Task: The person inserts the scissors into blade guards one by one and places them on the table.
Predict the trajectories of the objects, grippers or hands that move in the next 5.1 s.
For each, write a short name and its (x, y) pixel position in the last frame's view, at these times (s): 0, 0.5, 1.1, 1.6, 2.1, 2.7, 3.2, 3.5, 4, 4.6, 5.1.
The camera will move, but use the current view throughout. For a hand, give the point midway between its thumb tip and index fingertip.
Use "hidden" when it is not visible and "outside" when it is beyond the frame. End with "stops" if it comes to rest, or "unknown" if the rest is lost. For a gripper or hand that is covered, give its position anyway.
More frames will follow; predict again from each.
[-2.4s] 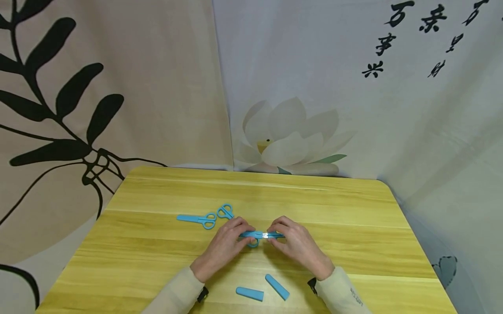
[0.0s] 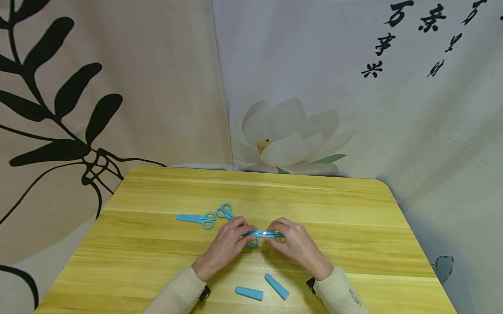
blue-handled scissors: (267, 235) (267, 234) (268, 235) (269, 234) (268, 235) (267, 236) (263, 237) (254, 238) (232, 236) (207, 237) (198, 238)
blue blade guard: (252, 234) (252, 233) (253, 234) (256, 234) (255, 235) (254, 235) (249, 235) (241, 236) (219, 233) (193, 234) (184, 234)
left hand: (252, 235) (252, 234) (253, 235) (257, 235) (257, 236) (255, 237) (250, 236) (240, 237) (218, 236) (196, 236) (187, 237)
right hand: (263, 236) (263, 236) (263, 236) (263, 236) (263, 237) (261, 237) (257, 232) (263, 229) (270, 228) stops

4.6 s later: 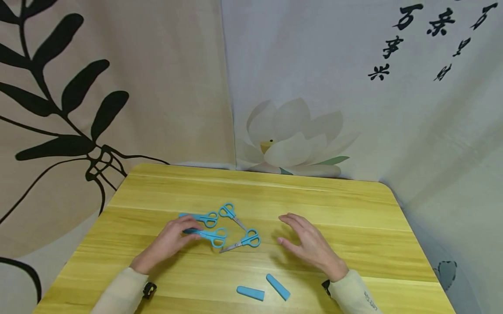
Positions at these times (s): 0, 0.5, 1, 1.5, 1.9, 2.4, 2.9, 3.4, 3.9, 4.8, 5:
blue-handled scissors: (211, 236) (202, 237) stops
blue blade guard: (198, 232) (188, 232) (184, 232) stops
blue-handled scissors: (244, 242) (244, 242) (244, 242) (244, 242) (244, 242) (244, 242) (245, 241) (246, 242) (249, 242) (282, 231) (289, 229)
left hand: (198, 234) (190, 235) (185, 235) (187, 232) (198, 227) (210, 229) (211, 233) (211, 233) (212, 233) (234, 256) (242, 266)
right hand: (274, 229) (275, 229) (274, 229) (275, 231) (266, 233) (247, 240) (235, 244) (237, 246) (241, 244) (273, 232) (280, 230)

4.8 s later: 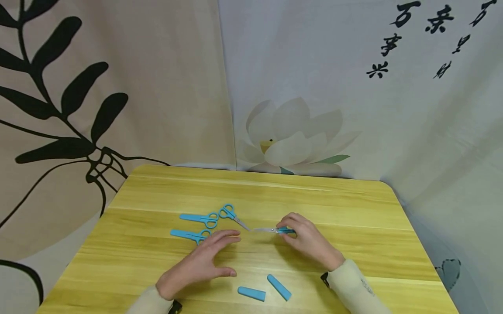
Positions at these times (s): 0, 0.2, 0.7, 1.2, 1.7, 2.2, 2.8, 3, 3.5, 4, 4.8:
blue-handled scissors: (278, 230) (286, 228) (290, 228) (290, 228) (290, 230) (289, 232) (288, 232) (288, 232) (289, 231) (287, 233) (284, 240)
blue blade guard: (252, 294) (252, 294) (252, 294) (252, 294) (254, 293) (255, 290) (255, 289) (254, 285) (248, 262) (242, 249) (240, 241)
left hand: (235, 256) (243, 267) (255, 284) (254, 294) (255, 296) (253, 293) (253, 291) (253, 286) (248, 264) (241, 251) (240, 243)
right hand: (273, 232) (280, 230) (286, 230) (285, 231) (286, 232) (284, 235) (283, 235) (283, 234) (285, 233) (283, 235) (280, 242)

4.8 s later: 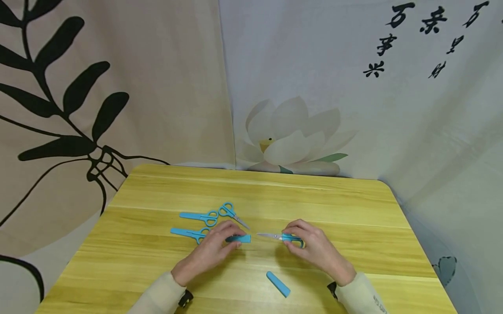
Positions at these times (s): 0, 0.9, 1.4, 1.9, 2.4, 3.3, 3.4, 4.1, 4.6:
blue-handled scissors: (282, 237) (277, 239) (275, 239) (274, 240) (272, 240) (269, 240) stops
blue blade guard: (239, 238) (239, 237) (240, 237) (242, 237) (244, 237) (247, 238) (247, 238) (250, 238) (251, 237)
right hand: (279, 239) (274, 242) (272, 241) (270, 241) (268, 242) (266, 242) stops

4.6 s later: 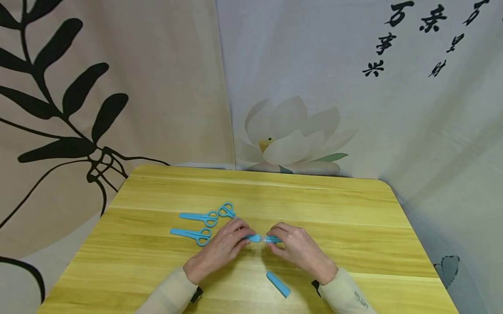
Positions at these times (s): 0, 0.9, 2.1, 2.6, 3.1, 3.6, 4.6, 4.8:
blue-handled scissors: (266, 239) (265, 237) (264, 236) (263, 239) (251, 238) (226, 243) (190, 253) (189, 253)
blue blade guard: (251, 237) (253, 236) (254, 234) (251, 236) (238, 234) (213, 238) (174, 249) (172, 248)
left hand: (249, 239) (250, 237) (253, 237) (252, 240) (238, 240) (213, 244) (179, 252) (179, 252)
right hand: (263, 241) (262, 239) (259, 239) (258, 241) (259, 236) (268, 233) stops

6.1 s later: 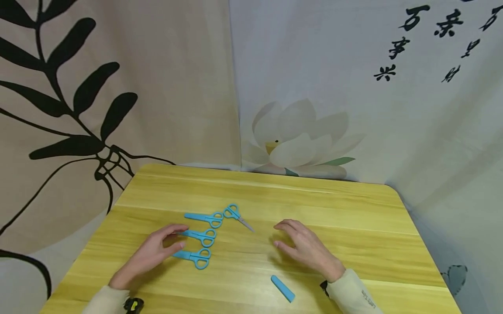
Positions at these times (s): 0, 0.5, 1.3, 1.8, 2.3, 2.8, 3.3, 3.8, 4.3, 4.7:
blue-handled scissors: (237, 216) (237, 216) (236, 213) (244, 214) (245, 213) (250, 214) (270, 214) (297, 219) (316, 228) (319, 229)
left hand: (184, 235) (203, 229) (202, 231) (211, 231) (211, 233) (215, 231) (236, 236) (270, 255) (282, 275) (284, 285)
right hand: (269, 235) (254, 229) (227, 222) (240, 218) (239, 216) (244, 217) (266, 216) (292, 222) (309, 230) (313, 232)

